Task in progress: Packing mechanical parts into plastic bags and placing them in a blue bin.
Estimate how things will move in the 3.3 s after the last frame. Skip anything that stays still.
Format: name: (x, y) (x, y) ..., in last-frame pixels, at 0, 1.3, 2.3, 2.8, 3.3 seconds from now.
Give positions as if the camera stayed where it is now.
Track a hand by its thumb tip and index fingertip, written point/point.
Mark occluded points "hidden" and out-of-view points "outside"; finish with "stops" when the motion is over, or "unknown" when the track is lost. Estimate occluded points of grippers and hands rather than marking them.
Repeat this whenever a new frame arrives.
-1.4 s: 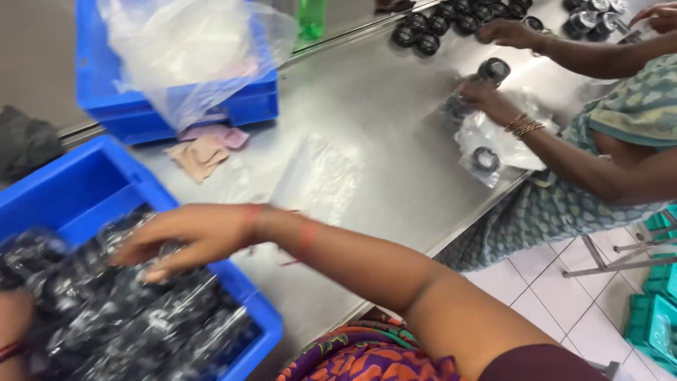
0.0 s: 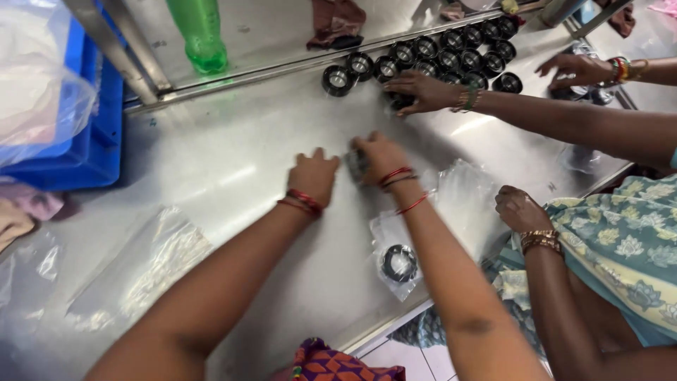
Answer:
stack of bagged black round parts: (358, 164) outside outside outside outside
black ring part in clear bag: (399, 262) (399, 262) (399, 262) (399, 262) (371, 236)
left hand: (329, 178)/(337, 165) outside outside outside unknown
right hand: (364, 177)/(355, 147) outside outside (280, 234)/(315, 210) (359, 240)/(388, 222)

